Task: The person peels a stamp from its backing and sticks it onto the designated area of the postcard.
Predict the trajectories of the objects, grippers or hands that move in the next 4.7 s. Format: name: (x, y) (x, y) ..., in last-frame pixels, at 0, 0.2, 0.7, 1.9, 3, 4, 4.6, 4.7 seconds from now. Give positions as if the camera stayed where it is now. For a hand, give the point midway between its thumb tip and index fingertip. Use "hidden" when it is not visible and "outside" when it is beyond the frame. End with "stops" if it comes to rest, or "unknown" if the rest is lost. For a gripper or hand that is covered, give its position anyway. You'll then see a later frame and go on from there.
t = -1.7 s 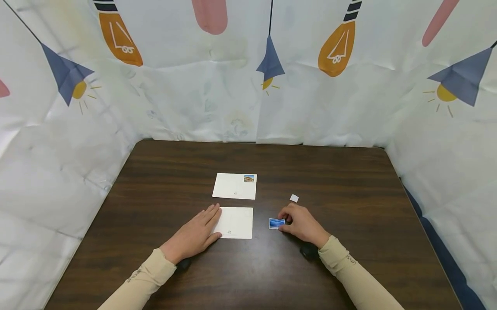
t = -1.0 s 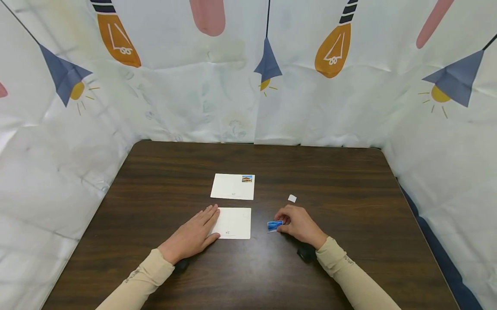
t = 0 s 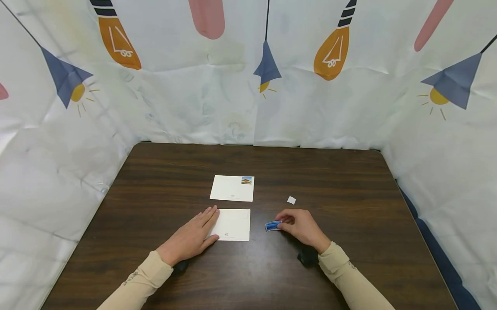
blue postage stamp: (273, 226) (274, 225) (274, 220) (279, 211) (274, 217) stops
left hand: (209, 227) (209, 227) (208, 218) (237, 210) (258, 216) stops
right hand: (269, 227) (270, 225) (271, 221) (277, 210) (272, 216) (273, 216) (273, 222) (272, 223)

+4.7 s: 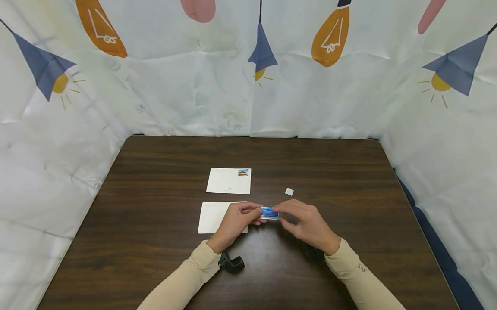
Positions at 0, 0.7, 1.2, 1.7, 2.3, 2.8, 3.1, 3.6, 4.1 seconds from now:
right hand: (269, 217) (270, 220) (271, 217) (274, 212) (272, 210) (272, 208) (274, 205) (266, 215) (261, 219)

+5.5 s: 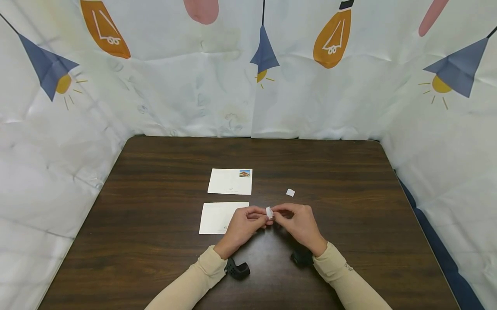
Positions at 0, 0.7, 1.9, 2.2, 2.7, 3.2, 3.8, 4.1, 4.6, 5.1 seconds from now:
white stamp backing paper: (271, 212) (275, 209) (285, 206) (289, 204) (292, 207) (293, 208) (293, 210) stops
right hand: (265, 214) (271, 209) (284, 205) (288, 203) (291, 206) (294, 207) (297, 207) (291, 208) (282, 213) (276, 218)

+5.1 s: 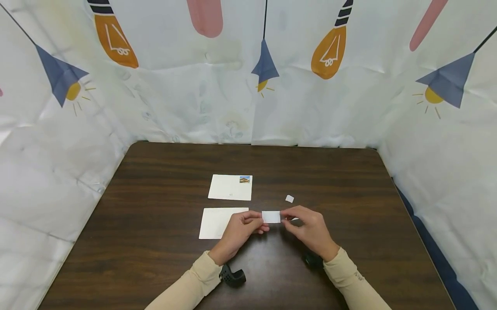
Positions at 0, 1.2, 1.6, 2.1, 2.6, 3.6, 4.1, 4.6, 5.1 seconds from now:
blue postage stamp: (271, 217) (272, 219) (272, 220) (270, 221) (265, 221) (247, 214) (240, 210) stops
left hand: (258, 222) (259, 223) (258, 223) (251, 223) (228, 219) (201, 218) (201, 222) (200, 226) unknown
right hand: (275, 221) (273, 228) (273, 228) (269, 225) (264, 224) (248, 216) (240, 211) (237, 211) (236, 213)

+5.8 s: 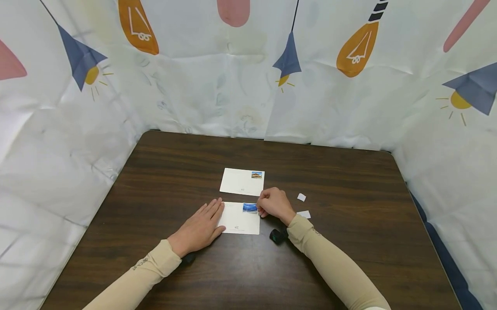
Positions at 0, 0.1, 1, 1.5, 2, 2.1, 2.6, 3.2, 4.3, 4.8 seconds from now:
right hand: (250, 208) (250, 208) (251, 208) (250, 209) (250, 210) (250, 210) (253, 203) (242, 212) (238, 229) (238, 230)

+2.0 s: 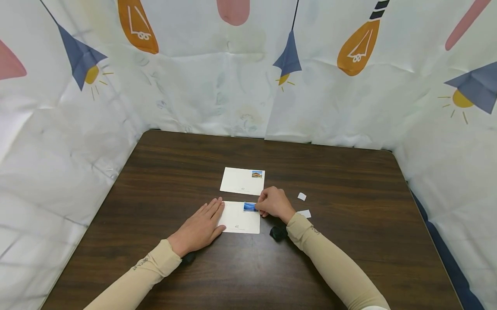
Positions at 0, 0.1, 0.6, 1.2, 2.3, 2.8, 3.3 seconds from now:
right hand: (250, 209) (250, 209) (253, 203) (242, 211) (239, 228) (238, 229) unknown

